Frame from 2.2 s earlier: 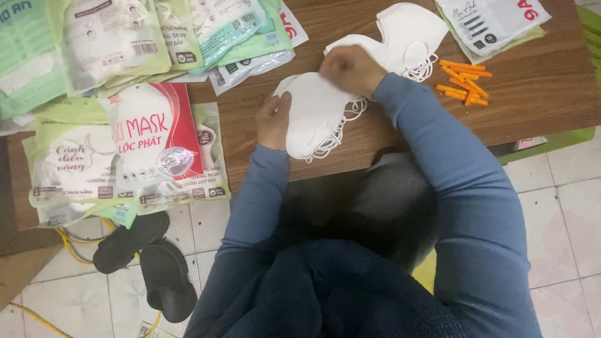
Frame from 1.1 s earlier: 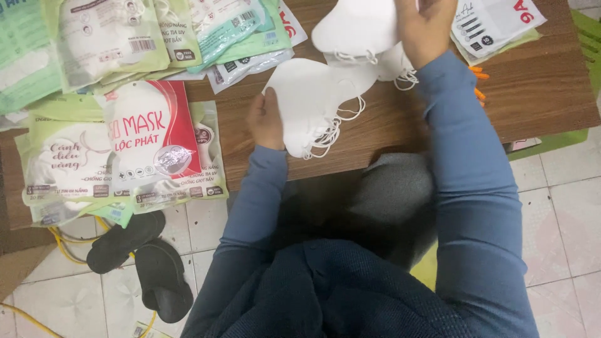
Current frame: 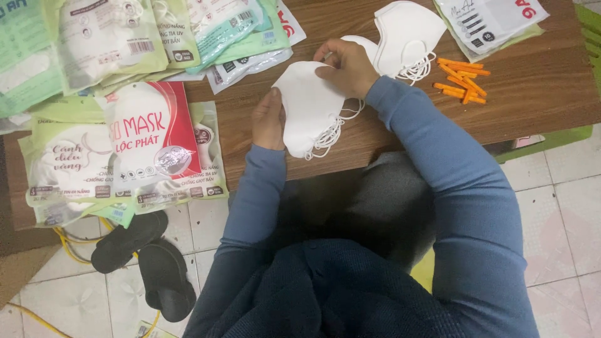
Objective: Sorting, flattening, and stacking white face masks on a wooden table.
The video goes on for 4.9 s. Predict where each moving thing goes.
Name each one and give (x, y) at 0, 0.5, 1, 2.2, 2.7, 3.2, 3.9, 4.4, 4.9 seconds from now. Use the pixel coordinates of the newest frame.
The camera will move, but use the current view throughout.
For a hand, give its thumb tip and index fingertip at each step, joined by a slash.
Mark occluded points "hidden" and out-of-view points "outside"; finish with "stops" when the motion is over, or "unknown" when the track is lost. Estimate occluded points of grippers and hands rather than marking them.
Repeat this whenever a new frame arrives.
small stack of white face masks: (408, 38) (408, 38) (408, 38) (408, 38) (408, 38) (408, 38) (408, 38) (401, 32) (345, 63)
white face mask: (364, 49) (364, 49) (364, 49) (349, 34) (346, 58) (310, 108) stops
left hand: (276, 91)/(286, 84) (274, 92)/(282, 83) (272, 89)/(282, 81) (295, 102)/(296, 92) (285, 95)/(291, 88) (281, 93)/(291, 88) (288, 93)/(294, 94) (283, 95)/(285, 87) (290, 104)/(290, 90)
right hand: (319, 71)/(317, 64) (316, 57)/(319, 58) (316, 63)/(318, 63) (372, 8)/(377, 0) (366, 25)/(372, 9) (320, 68)/(324, 64) (318, 74)/(322, 67) (360, 55)/(373, 38) (344, 70)/(354, 32)

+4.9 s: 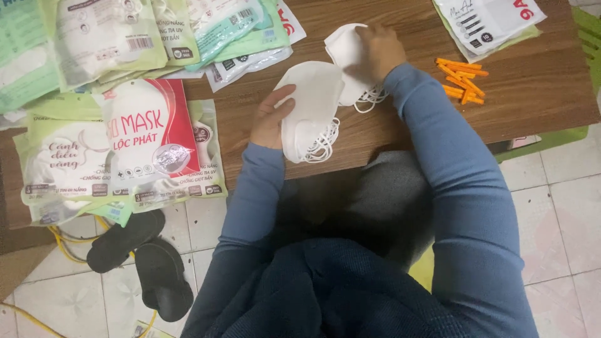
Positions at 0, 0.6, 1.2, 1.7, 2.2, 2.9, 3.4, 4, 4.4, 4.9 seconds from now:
small stack of white face masks: (353, 61) (359, 62) (360, 67) (364, 65) stops
white face mask: hidden (359, 59) (358, 63) (359, 61) (362, 41) (318, 99) (316, 107) (317, 117) (317, 111) (333, 92)
left hand: (292, 102)/(291, 88) (304, 104)/(305, 98) (304, 104)/(306, 96) (304, 104)/(305, 94) (299, 98)/(304, 94) (285, 93)/(292, 88) (282, 93)/(289, 88) (285, 94)/(294, 95) (281, 93)/(292, 97) (281, 92)/(292, 100)
right hand: (345, 69)/(356, 31) (354, 71)/(383, 23) (360, 65)/(379, 30) (372, 45)/(375, 31) (385, 1)/outside (325, 62)/(323, 57) (330, 88)/(331, 87) (319, 96)/(316, 80) (324, 76)/(325, 75) (347, 59)/(346, 56)

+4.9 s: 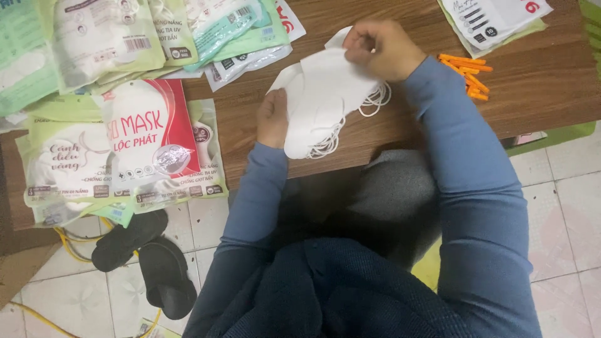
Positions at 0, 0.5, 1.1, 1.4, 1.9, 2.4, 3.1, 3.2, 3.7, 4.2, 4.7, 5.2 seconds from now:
white face mask: (333, 89) (320, 107) (315, 109) (315, 109) (315, 109) (300, 107) (264, 103) (265, 104) (270, 108) (272, 108) (266, 107) (264, 104)
left hand: (281, 89)/(292, 98) (280, 90)/(287, 86) (288, 93)/(290, 91) (288, 93)/(289, 93) (287, 93)/(287, 96) (270, 98)/(260, 81) (231, 99)/(232, 87) (232, 99)/(232, 87) (238, 99)/(241, 91) (240, 100)/(243, 94) (238, 101)/(241, 96) (236, 99)/(239, 88)
right hand: (348, 55)/(346, 52) (329, 66)/(330, 68) (350, 73)/(364, 27) (348, 74)/(370, 34) (349, 73)/(369, 31) (347, 74)/(368, 43) (352, 60)/(365, 34) (355, 59)/(366, 29) (351, 64)/(364, 37) (350, 68)/(358, 49) (361, 41)/(374, 24) (365, 35)/(363, 16)

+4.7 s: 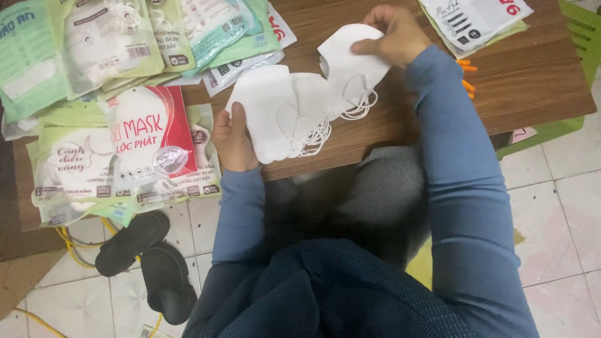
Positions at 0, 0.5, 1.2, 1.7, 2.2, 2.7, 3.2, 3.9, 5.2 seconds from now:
stack of white face masks: (311, 110) (311, 110) (311, 110) (311, 110) (311, 110) (306, 97) (333, 60) (325, 66) (325, 66)
white face mask: (263, 112) (261, 109) (271, 102) (259, 120) hidden hidden hidden hidden hidden
white face mask: (352, 64) (335, 67) (299, 115) (295, 95) (259, 106) (255, 105) (292, 115) (289, 116) hidden
white face mask: hidden hidden hidden hidden hidden hidden (342, 62) (345, 55) (295, 116)
left hand: (236, 106)/(239, 102) (235, 105)/(238, 95) (263, 106)/(269, 99) (243, 104)/(251, 97) (233, 109)/(212, 91) (247, 113)/(244, 93) (287, 112)/(288, 99) (282, 110)/(282, 96) (275, 101)/(279, 99)
right hand: (352, 48)/(364, 33) (354, 41)/(351, 24) (300, 93)/(301, 89) (312, 63)/(315, 57) (292, 79)/(294, 80) (305, 123)/(298, 108) (338, 62)/(343, 37) (356, 23)/(360, 18) (337, 63)/(358, 28)

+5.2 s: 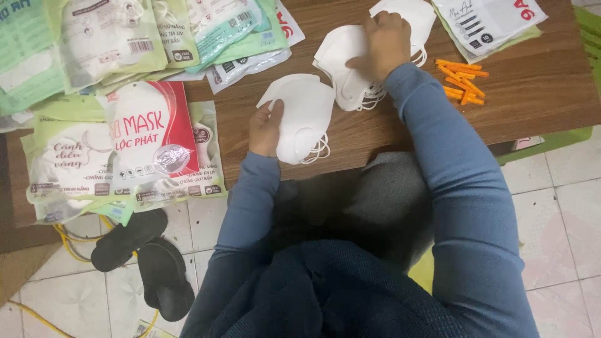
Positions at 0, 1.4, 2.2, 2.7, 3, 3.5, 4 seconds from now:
white face mask: (347, 62) (301, 115) (301, 115) (301, 115) hidden hidden hidden
white face mask: hidden (346, 63) (348, 51) (347, 51) (326, 73) (298, 111) (301, 116)
left hand: (280, 100)/(284, 98) (278, 99)/(285, 96) (277, 99)/(284, 97) (276, 99)/(284, 97) (273, 98)/(284, 97) (255, 97)/(275, 99) (283, 108)/(287, 97)
right hand: (345, 63)/(368, 26) (340, 61)/(354, 23) (360, 16)/(363, 14) (359, 13)/outside (339, 38)/(342, 34) (312, 76)/(312, 76) (342, 56)/(362, 25)

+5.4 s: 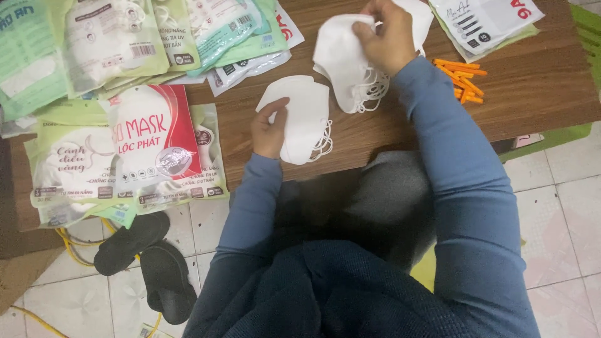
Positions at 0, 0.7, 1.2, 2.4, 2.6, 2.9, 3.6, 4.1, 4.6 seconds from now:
white face mask: (347, 56) (296, 120) (296, 120) (296, 120) (296, 120) hidden hidden hidden hidden
white face mask: hidden (342, 68) (347, 68) (313, 58) (317, 54) (290, 111) (295, 114) (295, 114) hidden
white face mask: hidden hidden hidden hidden hidden (353, 59) (347, 68) (344, 48) (293, 111)
left hand: (283, 107)/(288, 100) (271, 101)/(279, 98) (275, 101)/(283, 100) (268, 100)/(279, 102) (266, 100)/(278, 101) (262, 99)/(277, 101) (280, 105)/(280, 98) (279, 106)/(281, 98) (268, 101)/(279, 101)
right hand: (357, 23)/(361, 18) (337, 50)/(345, 42) (343, 75)/(367, 22) (329, 43)/(324, 25) (330, 42)/(325, 22) (300, 88)/(300, 82) (341, 73)/(365, 30) (359, 18)/(363, 1) (303, 73)/(311, 75)

